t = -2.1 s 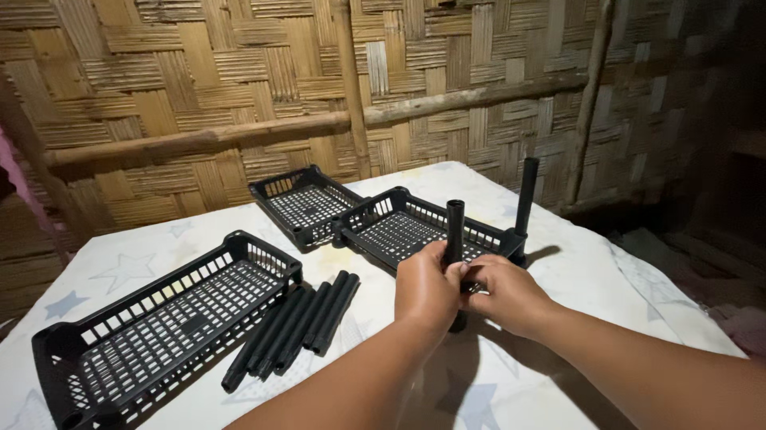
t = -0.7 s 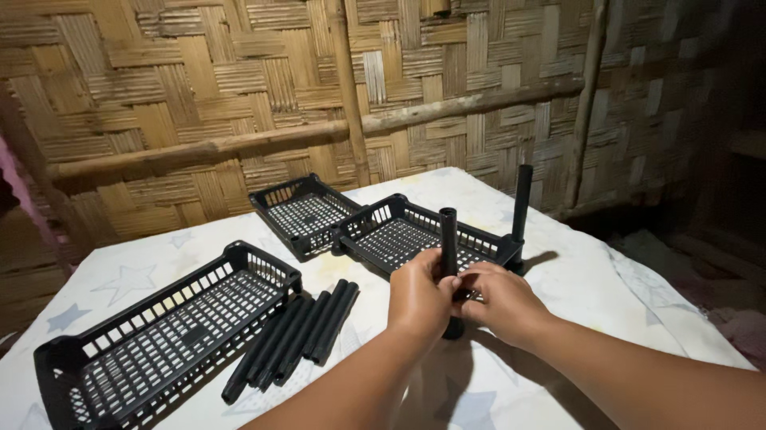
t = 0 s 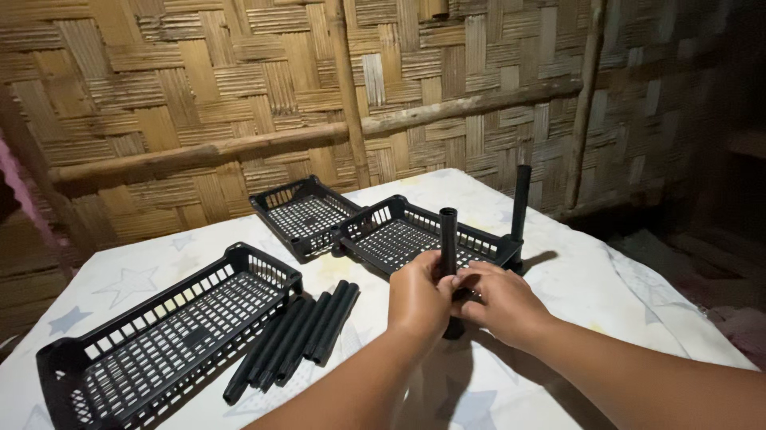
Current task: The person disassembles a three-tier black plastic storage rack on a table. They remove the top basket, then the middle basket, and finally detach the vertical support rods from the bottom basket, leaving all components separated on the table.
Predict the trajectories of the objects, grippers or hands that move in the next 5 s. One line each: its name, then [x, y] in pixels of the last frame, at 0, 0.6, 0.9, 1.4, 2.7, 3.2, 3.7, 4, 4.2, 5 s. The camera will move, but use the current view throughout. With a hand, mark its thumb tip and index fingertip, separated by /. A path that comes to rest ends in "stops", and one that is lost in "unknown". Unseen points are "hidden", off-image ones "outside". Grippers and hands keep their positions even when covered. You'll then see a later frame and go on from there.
black plastic basket: [416, 245] [416, 245] [416, 245] [415, 254] [446, 261] [449, 256] [452, 262] [453, 264] [459, 263] [459, 261]
black plastic rod: [449, 250] [379, 253] [323, 294] [311, 320] stops
black plastic rod: [521, 204] [521, 204] [521, 204] [521, 204] [490, 267] [460, 263] [445, 266] [417, 266] [408, 264] [405, 262]
black plastic rack foot: hidden hidden hidden hidden [484, 344] [461, 340] [450, 346] [423, 345] [416, 340] [414, 339]
black plastic rack foot: [452, 328] [452, 328] [452, 328] [452, 328] hidden [364, 288] [363, 285] [360, 274] [364, 268] [361, 267]
left hand: [456, 277]/[454, 263] [398, 277]/[381, 267] [332, 311]/[316, 305] [380, 296]/[372, 272] [419, 299]/[418, 296] [461, 298]/[456, 273] [450, 299]/[457, 280] [421, 298]/[430, 281] [419, 293]/[425, 275] [415, 286]/[418, 264]
right hand: [456, 311]/[452, 285] [449, 307]/[465, 260] [448, 307]/[465, 263] [445, 311]/[463, 273] [501, 287]/[491, 293] [474, 296]/[460, 285] [477, 296]/[474, 289] [453, 307]/[457, 297] [447, 307]/[454, 300] [444, 304]/[452, 299]

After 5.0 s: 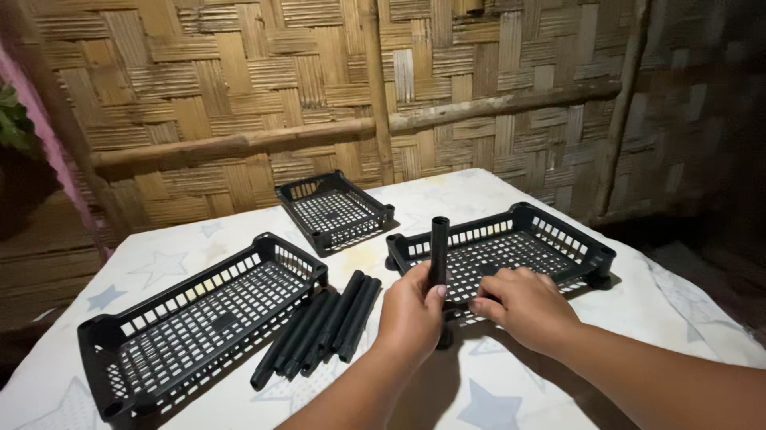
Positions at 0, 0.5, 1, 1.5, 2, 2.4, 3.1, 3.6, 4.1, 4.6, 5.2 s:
black plastic rod: [438, 260] [438, 259] [439, 257] [436, 254] [403, 230] [324, 296] [342, 311] stops
black plastic rack foot: [444, 339] [444, 339] [444, 339] [444, 339] [444, 339] [444, 339] [423, 328] [410, 320] [410, 332] [413, 326] [405, 329]
left hand: [445, 285]/[448, 263] [445, 287]/[437, 269] [443, 288]/[441, 265] [442, 283]/[442, 265] [422, 257]/[405, 258] [333, 303]/[315, 301] [455, 324]/[422, 301] [418, 325]/[398, 300] [415, 337]/[401, 319] [421, 339]/[407, 328] [413, 341]/[396, 330]
right hand: [473, 306]/[480, 301] [473, 309]/[485, 309] [472, 307]/[485, 306] [471, 305]/[484, 301] [471, 307]/[484, 303] [468, 307]/[483, 310] [470, 317]/[465, 306] [446, 303]/[448, 296] [442, 324]/[444, 309] [424, 297]/[421, 286] [440, 316]/[436, 304]

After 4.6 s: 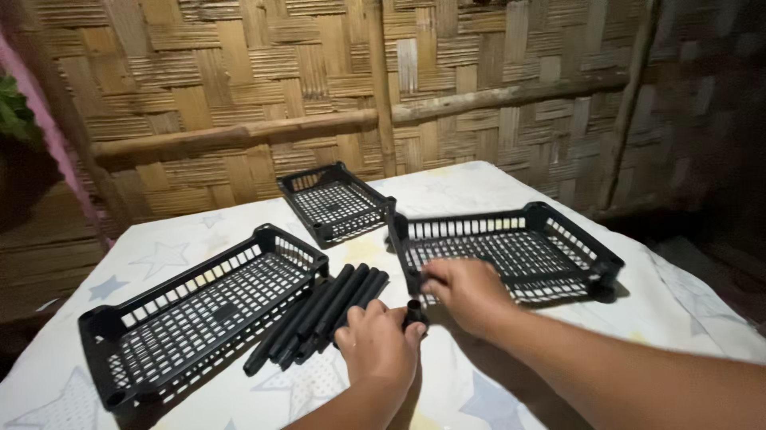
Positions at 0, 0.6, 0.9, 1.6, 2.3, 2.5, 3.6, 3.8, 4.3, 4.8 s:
black plastic basket: [503, 254] [495, 252] [498, 254] [490, 243] [491, 246] [490, 249] [500, 248] [502, 248] [506, 245] [514, 241]
black plastic rack foot: [414, 315] [406, 318] [393, 316] [393, 312] hidden hidden hidden hidden hidden hidden
black plastic rack foot: [393, 245] [391, 251] [392, 252] [411, 270] [424, 298] [423, 303] [432, 299] [433, 294] [437, 286] [443, 286]
left hand: [422, 328]/[408, 317] [414, 330]/[397, 319] [397, 326]/[378, 297] [397, 311]/[378, 284] [421, 293]/[407, 277] [430, 308]/[416, 296] [439, 299]/[427, 289] [438, 287]/[432, 281] [449, 293]/[438, 281] [451, 287]/[446, 276]
right hand: [425, 287]/[423, 276] [441, 306]/[437, 293] [429, 326]/[430, 291] [513, 303]/[499, 285] [493, 296]/[469, 284] [475, 300]/[466, 281] [446, 291]/[432, 271] [446, 288]/[434, 268] [460, 282]/[448, 259] [454, 273]/[447, 245]

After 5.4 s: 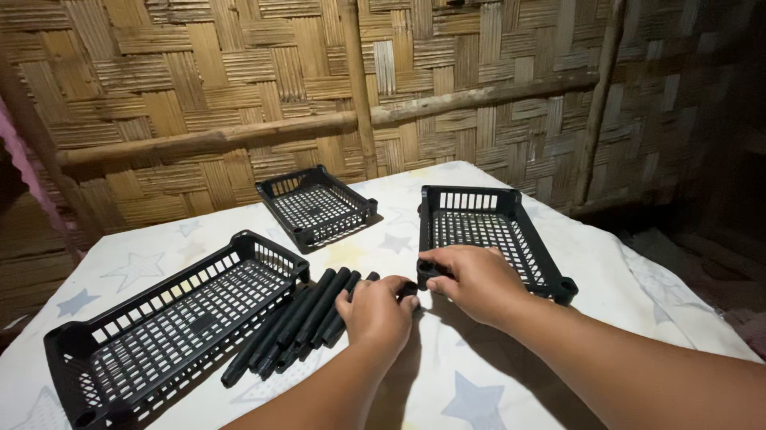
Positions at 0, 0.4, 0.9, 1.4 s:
black plastic rack foot: [407, 290] [395, 300] [399, 312] hidden
left hand: [417, 300]/[411, 288] [396, 307]/[390, 288] [393, 316]/[408, 282] [401, 310]/[400, 280]
right hand: [430, 286]/[423, 258] [432, 307]/[431, 274] [466, 305]/[452, 299] [463, 300]/[446, 267]

